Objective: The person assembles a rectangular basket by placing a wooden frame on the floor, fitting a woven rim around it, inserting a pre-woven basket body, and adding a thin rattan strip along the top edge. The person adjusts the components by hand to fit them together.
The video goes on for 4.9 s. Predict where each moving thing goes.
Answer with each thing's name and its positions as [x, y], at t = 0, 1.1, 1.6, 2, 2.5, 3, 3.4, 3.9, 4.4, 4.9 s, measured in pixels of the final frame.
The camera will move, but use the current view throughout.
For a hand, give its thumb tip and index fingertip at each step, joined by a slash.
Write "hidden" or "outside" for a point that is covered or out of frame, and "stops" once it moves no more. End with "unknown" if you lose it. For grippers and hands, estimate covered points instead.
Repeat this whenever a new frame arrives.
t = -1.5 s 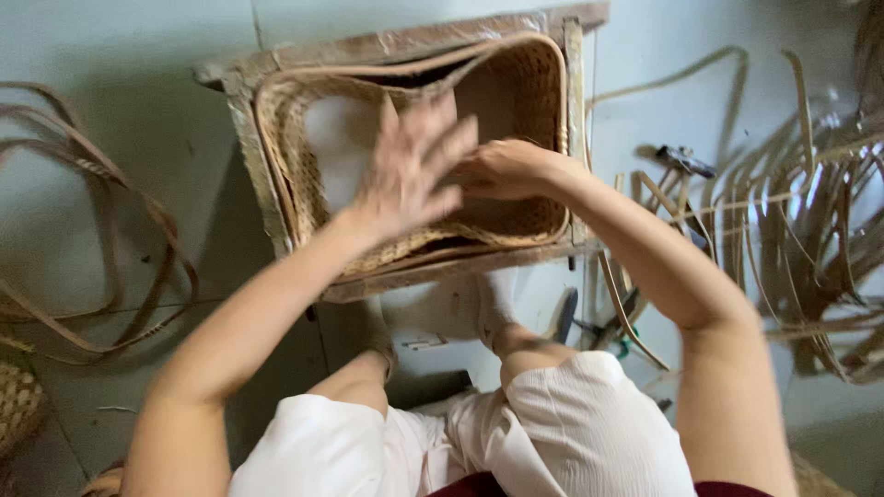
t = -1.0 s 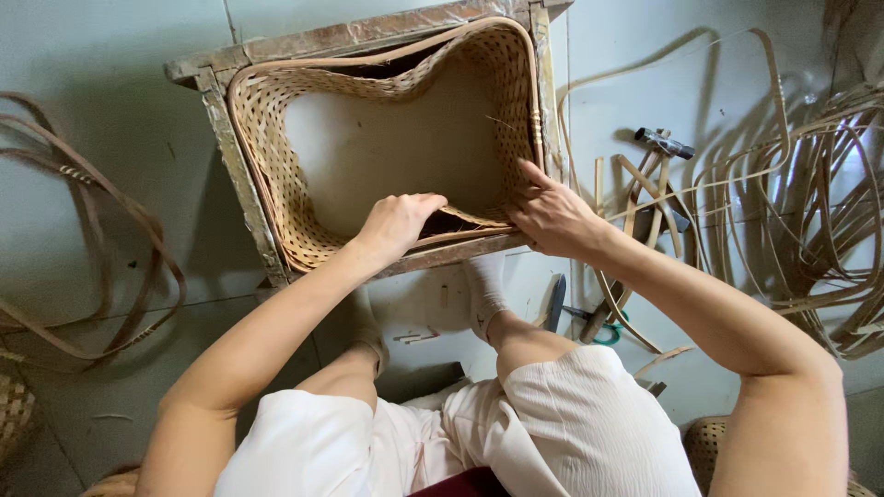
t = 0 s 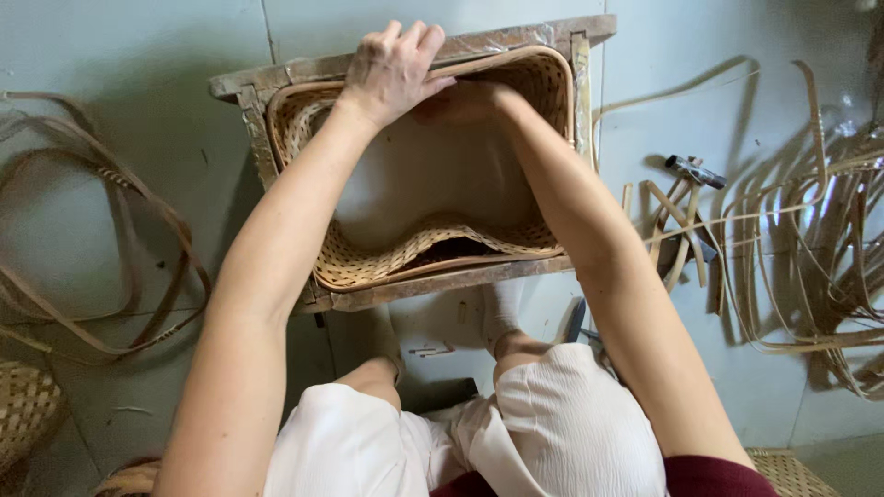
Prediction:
left hand: [449, 82]/[429, 40] [459, 293]/[469, 239] [466, 240]/[467, 229] [459, 243]/[468, 237] [455, 281]/[467, 233] [457, 282]/[467, 241] [460, 283]/[463, 246] [461, 282]/[458, 251] [460, 114]/[435, 29] [457, 86]/[429, 38]
right hand: [435, 105]/[421, 95] [448, 232]/[441, 227] [558, 70]/outside unknown

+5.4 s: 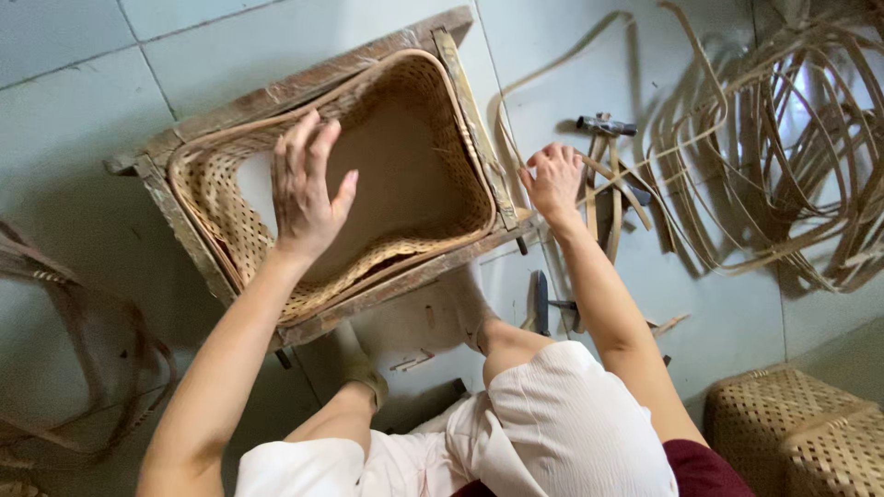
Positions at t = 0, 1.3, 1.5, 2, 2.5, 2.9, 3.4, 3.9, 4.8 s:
thin rattan hoop: [612, 104] [333, 186] [334, 183] [323, 179] [333, 195] [333, 195] [342, 199] [337, 191] [339, 193]
left hand: [357, 175]/[332, 126] [404, 227]/[392, 242] [404, 236]/[410, 230] [379, 234]/[384, 225] [326, 192]/[329, 160] [304, 140]/[302, 136] [307, 159]/[308, 165] [290, 155]/[294, 127] [311, 261]/[306, 260]
right hand: [524, 169]/[533, 161] [350, 82]/[357, 73] [347, 80]/[358, 69] [394, 45]/[399, 42] [433, 76]/[410, 65] [447, 138]/[412, 98] [428, 153]/[416, 130] [386, 220]/[391, 221] [374, 225]/[355, 212]

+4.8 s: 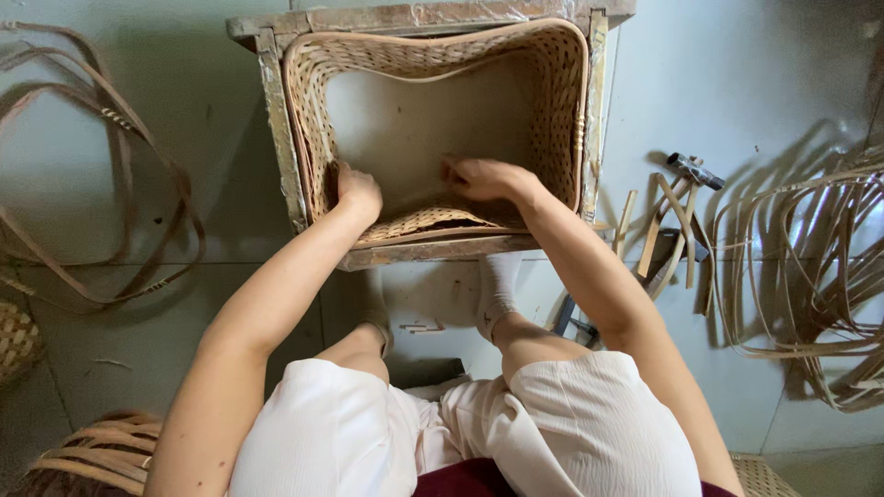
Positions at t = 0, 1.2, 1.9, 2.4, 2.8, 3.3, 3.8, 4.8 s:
woven rectangular basket: [435, 135] [435, 135] [443, 143] [441, 143] [447, 146] [441, 147] [448, 133] [460, 134]
left hand: [368, 197]/[363, 194] [396, 138]/[343, 87] [478, 62]/[444, 2] [471, 60]/[442, 5] [478, 65]/[452, 2] [470, 63]/[448, 3] [459, 261]/[458, 221] [459, 264]/[479, 228]
right hand: [452, 190]/[438, 169] [433, 68]/[421, 81] [432, 80]/[418, 89] [428, 70]/[414, 75] [404, 80]/[394, 71] [417, 106]/[417, 94] [474, 222]/[471, 216] [753, 260]/[760, 251]

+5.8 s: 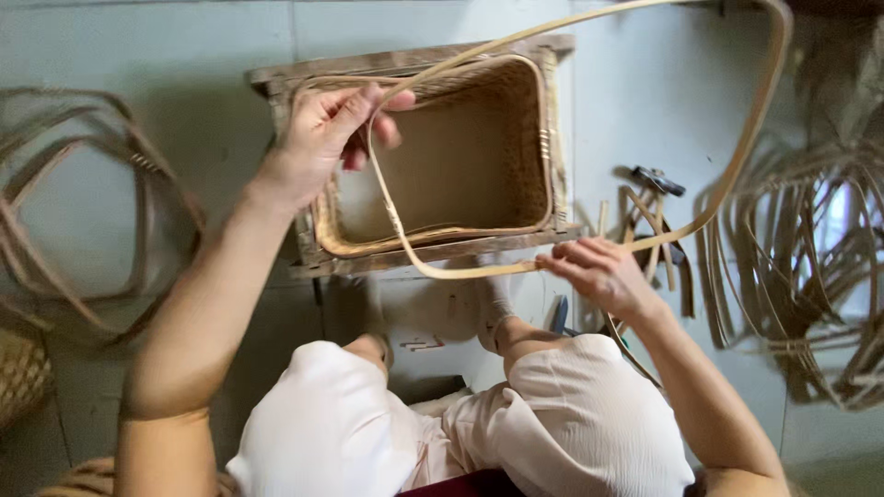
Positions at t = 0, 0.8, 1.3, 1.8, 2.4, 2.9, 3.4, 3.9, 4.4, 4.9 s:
thin rattan hoop with binding: [580, 138] [396, 66] [387, 66] [340, 76] [468, 123] [438, 114] [433, 116] [433, 120] [418, 104] [421, 124]
left hand: [365, 92]/[400, 98] [273, 178]/[302, 186] [386, 187]/[410, 179] [252, 109]/[291, 123] [355, 236]/[360, 226] [352, 237]/[346, 228] [375, 256]/[346, 229] [372, 256]/[348, 234] stops
right hand: [554, 270]/[534, 255] [533, 119]/[540, 77] [419, 215]/[409, 177] [562, 240]/[544, 233] [450, 246]/[412, 228] [420, 235]/[399, 223] [420, 229]/[400, 223] [496, 110]/[492, 101] [551, 37]/[540, 36] [546, 88]/[551, 75]

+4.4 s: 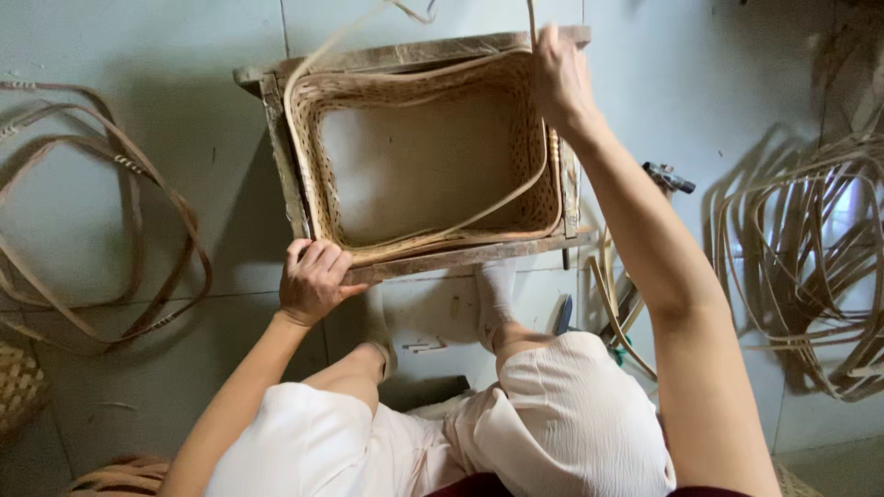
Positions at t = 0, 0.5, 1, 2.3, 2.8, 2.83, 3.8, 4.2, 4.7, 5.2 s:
thin rattan hoop with binding: [418, 121] [422, 143] [420, 145] [420, 149] [421, 147] [420, 146] [410, 156] [421, 150] stops
left hand: [367, 285]/[346, 258] [369, 284]/[344, 260] [371, 279]/[341, 261] [372, 278]/[338, 261] [369, 281]/[339, 258] [369, 282]/[339, 259] [306, 153]/[276, 132] [411, 97]/[427, 63] [413, 100]/[415, 83] [417, 102]/[417, 89]
right hand: [558, 50]/[547, 49] [553, 105]/[558, 92] [548, 249]/[529, 208] [543, 239]/[528, 216] [462, 86]/[445, 52] [444, 69]/[430, 40] [406, 114]/[402, 106] [418, 141]/[407, 121] [280, 161]/[285, 134] [290, 162]/[294, 138]

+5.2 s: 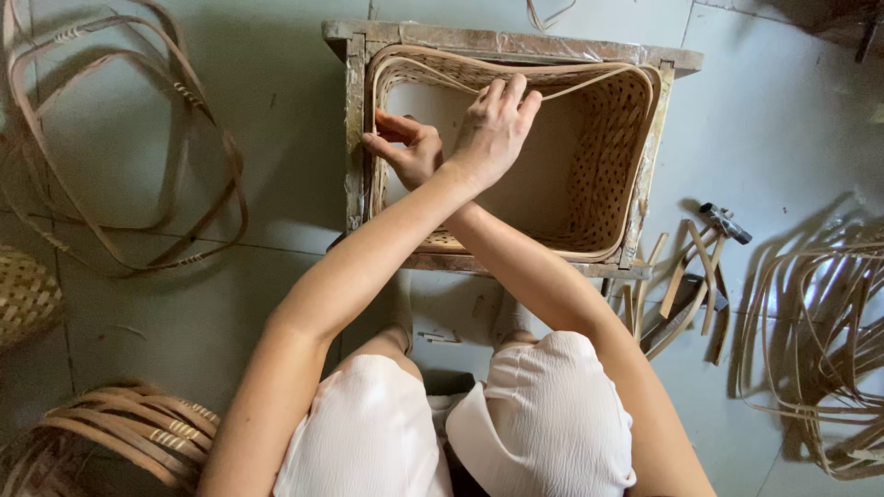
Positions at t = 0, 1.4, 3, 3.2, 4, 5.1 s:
thin rattan hoop with binding: [508, 160] [482, 171] [482, 176] [487, 169] [496, 181] [501, 172]
left hand: [519, 109]/[524, 97] [512, 143]/[506, 148] [511, 125]/[520, 57] [538, 116]/[511, 40] [542, 120]/[525, 48] [368, 102]/[347, 97]
right hand: [368, 138]/[376, 113] [624, 173]/[629, 165] [624, 140]/[652, 112] [474, 255]/[472, 240] [439, 273]/[455, 261] [496, 101]/[502, 88]

